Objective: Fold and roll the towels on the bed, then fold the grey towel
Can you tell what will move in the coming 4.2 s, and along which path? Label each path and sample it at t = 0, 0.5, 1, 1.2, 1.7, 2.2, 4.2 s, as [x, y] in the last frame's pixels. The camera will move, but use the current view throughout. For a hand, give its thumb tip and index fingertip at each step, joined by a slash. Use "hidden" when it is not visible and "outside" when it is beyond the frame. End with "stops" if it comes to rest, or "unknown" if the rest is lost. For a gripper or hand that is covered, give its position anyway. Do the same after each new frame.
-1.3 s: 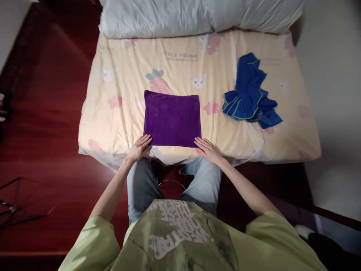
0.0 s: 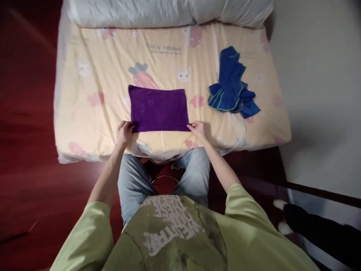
purple towel: [159, 110] [160, 110] [160, 118] [160, 115] [160, 114] [160, 113] [160, 117]
left hand: [132, 126]/[134, 125] [136, 134]/[139, 124] [133, 139]/[139, 134] [132, 135]/[135, 132] [132, 128]/[131, 125] [134, 134]/[139, 125] unknown
right hand: [186, 123]/[189, 121] [187, 132]/[181, 126] [192, 134]/[184, 133] [190, 129]/[187, 127] [186, 122]/[190, 120] [187, 128]/[182, 124] [188, 128]/[183, 122]

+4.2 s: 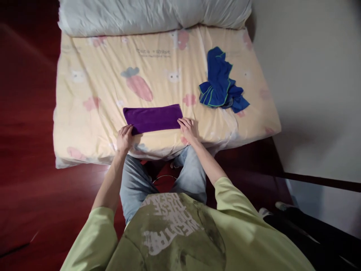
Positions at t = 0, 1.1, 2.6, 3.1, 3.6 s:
purple towel: [154, 118] [156, 120] [156, 113] [149, 124] [101, 121]
right hand: [182, 127]/[176, 121] [179, 119]/[180, 115] [177, 114]/[179, 114] [170, 116]/[174, 111] [93, 85]/[97, 79]

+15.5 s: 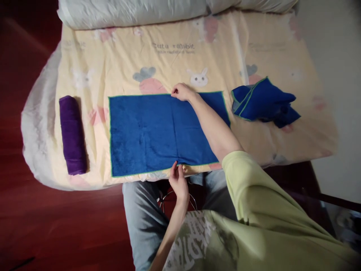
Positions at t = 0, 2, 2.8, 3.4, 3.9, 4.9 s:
blue towel with green trim: [172, 132] [179, 134] [254, 241] [217, 193] [208, 190] [212, 187]
left hand: [181, 163]/[177, 161] [147, 192]/[145, 180] unknown
right hand: [169, 97]/[171, 95] [194, 56]/[196, 45] unknown

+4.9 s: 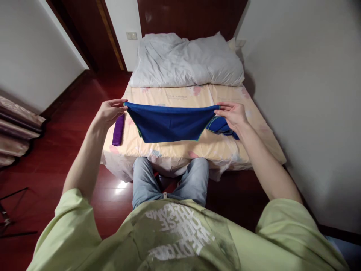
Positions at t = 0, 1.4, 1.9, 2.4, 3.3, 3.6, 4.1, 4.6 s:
blue towel with green trim: [171, 123] [181, 112] [171, 91] [169, 134] [171, 138] stops
left hand: [129, 109]/[127, 101] [138, 85]/[134, 89] [135, 62]/[132, 68] [145, 148]/[147, 149] [149, 145]/[146, 144] [148, 151]/[145, 151] [146, 152]/[145, 153] [161, 140]/[159, 134]
right hand: [211, 111]/[218, 104] [224, 104]/[227, 100] [210, 79]/[211, 79] [194, 148]/[192, 149] unknown

